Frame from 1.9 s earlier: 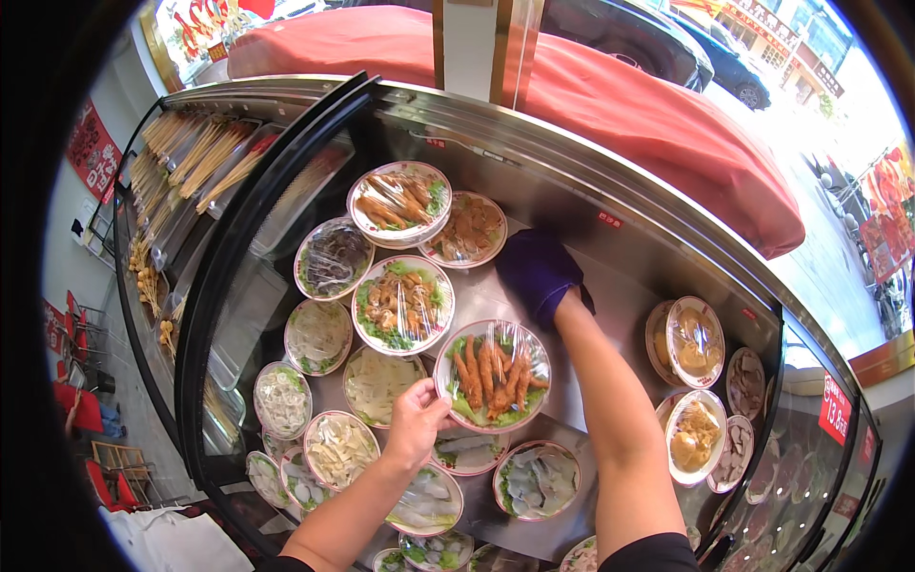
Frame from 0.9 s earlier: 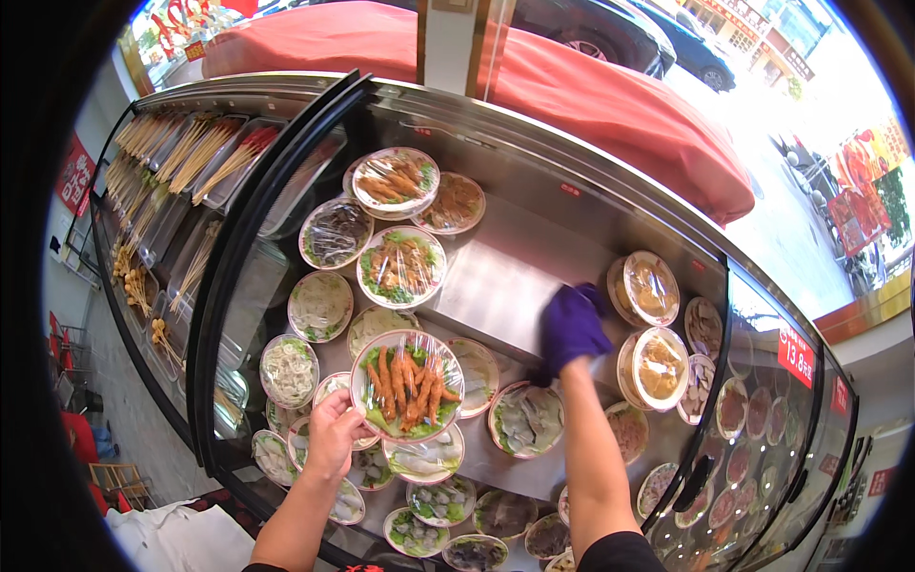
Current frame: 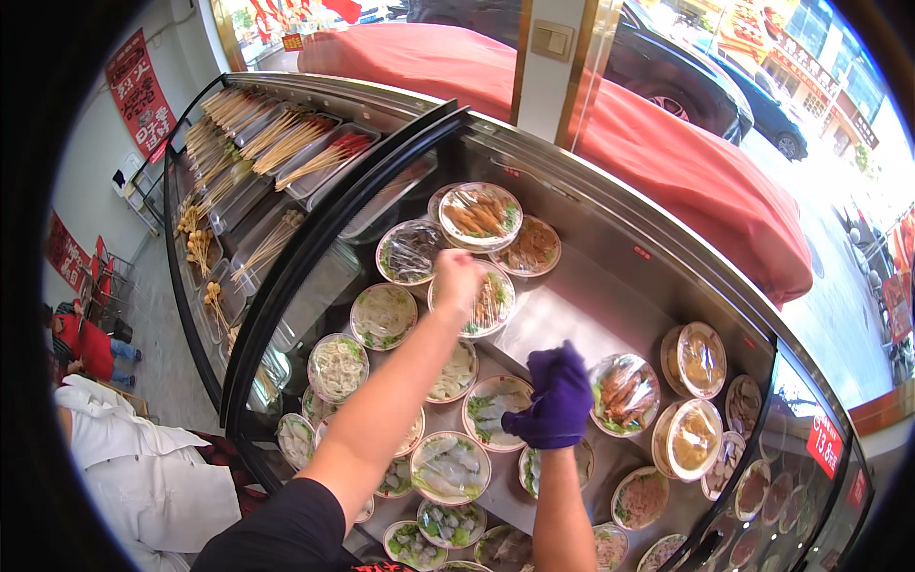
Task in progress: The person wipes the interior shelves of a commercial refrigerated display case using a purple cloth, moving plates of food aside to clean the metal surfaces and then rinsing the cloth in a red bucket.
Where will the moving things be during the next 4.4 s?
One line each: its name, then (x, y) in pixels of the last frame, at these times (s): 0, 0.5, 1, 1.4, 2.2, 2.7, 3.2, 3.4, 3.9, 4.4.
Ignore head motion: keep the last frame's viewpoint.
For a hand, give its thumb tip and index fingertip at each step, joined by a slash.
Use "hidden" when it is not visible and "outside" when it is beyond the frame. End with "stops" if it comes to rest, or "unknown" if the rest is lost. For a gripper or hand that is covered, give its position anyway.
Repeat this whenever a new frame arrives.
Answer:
purple cloth: (553, 398) (524, 410) (520, 436) (569, 381) (546, 282) (523, 251) (526, 245) (519, 255) (502, 278) (518, 362)
stacked plates of chicken wings: (480, 216) (478, 215) (613, 304) stops
plate of marinated meat pieces: (529, 246) (529, 246) (529, 246) (529, 246) (499, 223) (652, 307) (642, 307) stops
plate of meat chunks on lettuce: (483, 299) (483, 299) (483, 299) (483, 299) (483, 299) (483, 299) (483, 299) (466, 298) (455, 324) (370, 343)
left hand: (481, 270)/(474, 255) (452, 243)/(454, 235) (575, 311)/(579, 309) (504, 248)/(505, 241) (465, 225)/(469, 225) (626, 299)/(628, 300) (418, 333)/(413, 326) (432, 324)/(441, 322) (420, 340)/(432, 341) (336, 362)/(348, 362)
right hand: (516, 395)/(541, 371) (496, 415)/(502, 380) (494, 438)/(495, 408) (530, 383)/(557, 365) (523, 246)/(533, 235) (514, 267)/(515, 259) (506, 228)/(508, 227) (496, 237)/(494, 234) (483, 276)/(477, 268) (483, 361)/(507, 324)

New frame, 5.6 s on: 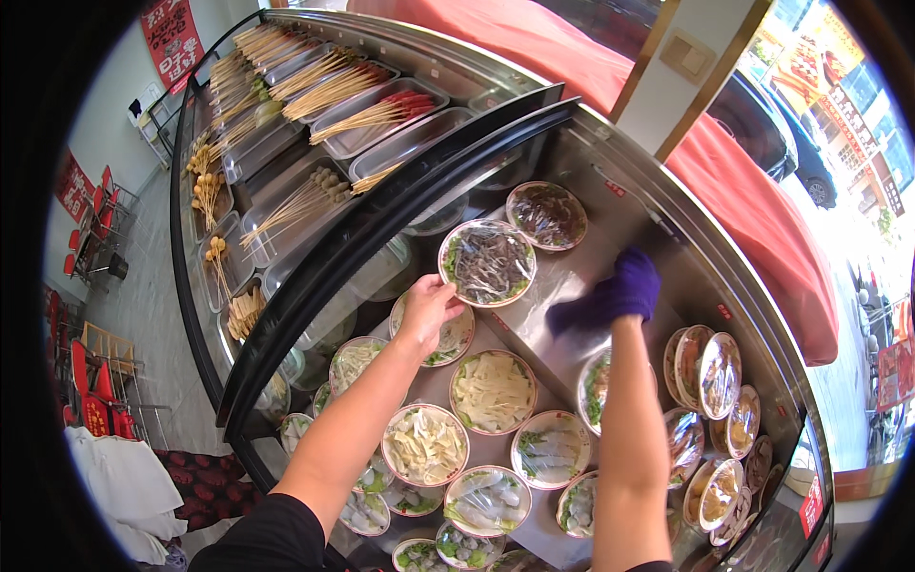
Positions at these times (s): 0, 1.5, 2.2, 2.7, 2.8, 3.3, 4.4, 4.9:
purple cloth: (615, 295) (548, 220) (546, 323) (490, 362) (526, 421) outside hidden hidden
plate of dark tripe strips: (488, 263) (454, 431) stops
plate of brown tripe strips: (546, 216) (469, 261) (425, 298) (516, 234) (522, 239) (518, 228) stops
left hand: (453, 283)/(454, 279) (418, 282)/(426, 277) (376, 318)/(382, 313) (480, 247)/(485, 243) (491, 255)/(495, 250) outside outside unknown
right hand: (620, 259)/(620, 255) (528, 210)/(532, 209) (515, 314)/(536, 288) (468, 349)/(453, 344) (499, 407)/(487, 390) outside unknown

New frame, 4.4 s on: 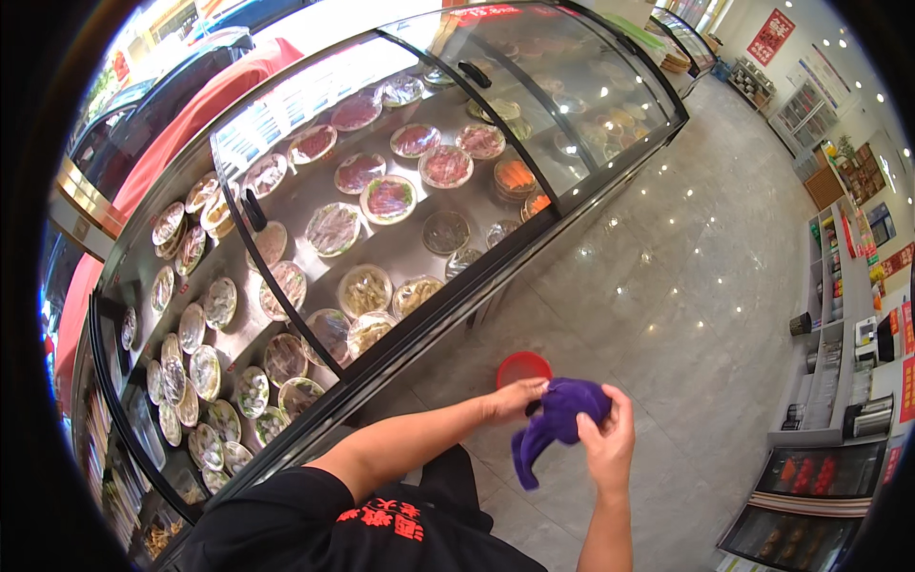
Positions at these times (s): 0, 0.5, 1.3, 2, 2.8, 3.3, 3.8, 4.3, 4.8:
purple cloth: (563, 415) (573, 389) (637, 411) (590, 376) (640, 430) (602, 386) (600, 402) (587, 389) (539, 352)
left hand: (549, 384)/(560, 391) (553, 375)/(586, 388) (643, 427)/(656, 418) (572, 392)/(571, 377) (651, 440)/(650, 439) (604, 400)/(589, 382) (596, 411)/(592, 397) (585, 403)/(585, 376) (485, 306)/(488, 317)
right hand: (582, 416)/(608, 386) (554, 421)/(565, 399) (647, 428)/(651, 397) (583, 363)/(583, 375) (662, 390)/(659, 391) (619, 354)/(618, 348) (617, 387)/(620, 379) (615, 384)/(601, 386) (571, 391)/(572, 394)

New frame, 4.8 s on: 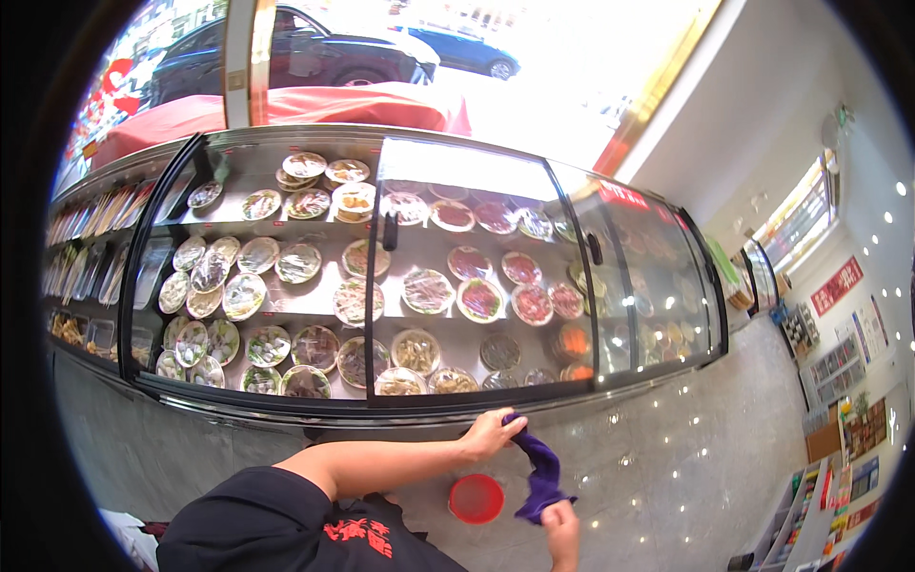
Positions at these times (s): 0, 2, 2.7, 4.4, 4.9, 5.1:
purple cloth: (540, 472) (248, 164) (247, 200) (200, 207) (204, 211) (267, 187)
plate of brown tripe strips: (204, 194) (204, 194) (186, 215) (171, 266) (165, 227) (170, 224)
left hand: (525, 420)/(519, 429) (201, 225)/(199, 224) (183, 242)/(183, 243) (159, 295)/(159, 297) (150, 251)/(151, 253) (153, 247)/(154, 249)
right hand: (545, 511)/(543, 515) (245, 152)/(245, 152) (239, 184)/(249, 179) (198, 176)/(202, 176) (195, 203)/(196, 202) (255, 170)/(258, 178)

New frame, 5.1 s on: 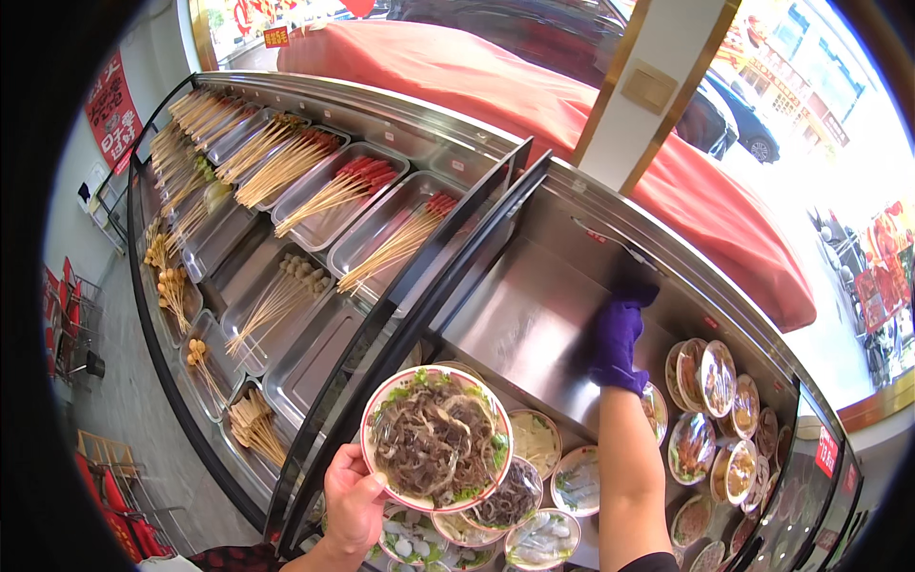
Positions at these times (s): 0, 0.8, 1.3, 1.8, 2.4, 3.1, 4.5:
purple cloth: (619, 340) (496, 382) (614, 505) outside (632, 570) outside (551, 433)
plate of meat chunks on lettuce: (652, 415) (652, 415) (652, 415) (652, 415) (652, 415) (652, 415) (596, 325)
plate of dark tripe strips: (509, 498) (509, 498) (509, 498) (491, 490) (481, 350) (493, 338) (493, 338)
plate of brown tripe strips: (436, 438) (522, 269) stops
left hand: (374, 479)/(367, 451) (494, 286)/(490, 276) (488, 289)/(486, 288) (445, 477)/(447, 471) (439, 365)/(443, 361) (567, 427)/(566, 423) (560, 332)/(560, 330)
right hand: (606, 291)/(600, 299) (456, 356)/(452, 338) (618, 468)/(607, 449) (688, 540)/(674, 532) (661, 543)/(647, 532) (638, 542)/(626, 549) (518, 398)/(516, 375)

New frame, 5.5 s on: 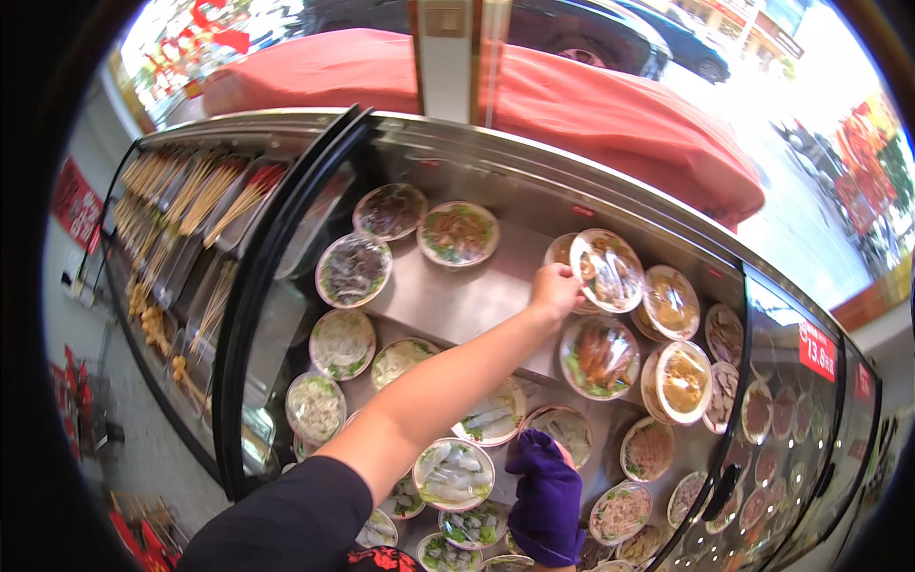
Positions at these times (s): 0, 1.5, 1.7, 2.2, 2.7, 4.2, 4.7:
purple cloth: (545, 496) (609, 457) (606, 442) (537, 450) (495, 419) (592, 319) (575, 434)
plate of chicken feet on lettuce: (599, 357) (599, 357) (601, 357) (532, 357) (508, 331) (499, 336) (506, 327)
stacked plates of chicken wings: (575, 267) (575, 267) (584, 270) (541, 254) stops
plate of marinated meat pieces: (606, 270) (426, 289) stops
left hand: (581, 279)/(581, 277) (539, 298)/(538, 295) (546, 284)/(550, 280) (504, 264)/(510, 259) (499, 264)/(503, 264) (452, 401)/(457, 393) (475, 350)/(480, 345)
right hand: (531, 482)/(520, 464) (609, 410)/(603, 409) (606, 399)/(603, 393) (535, 413)/(537, 393) (490, 395)/(486, 379) (577, 281)/(575, 275) (547, 403)/(550, 395)

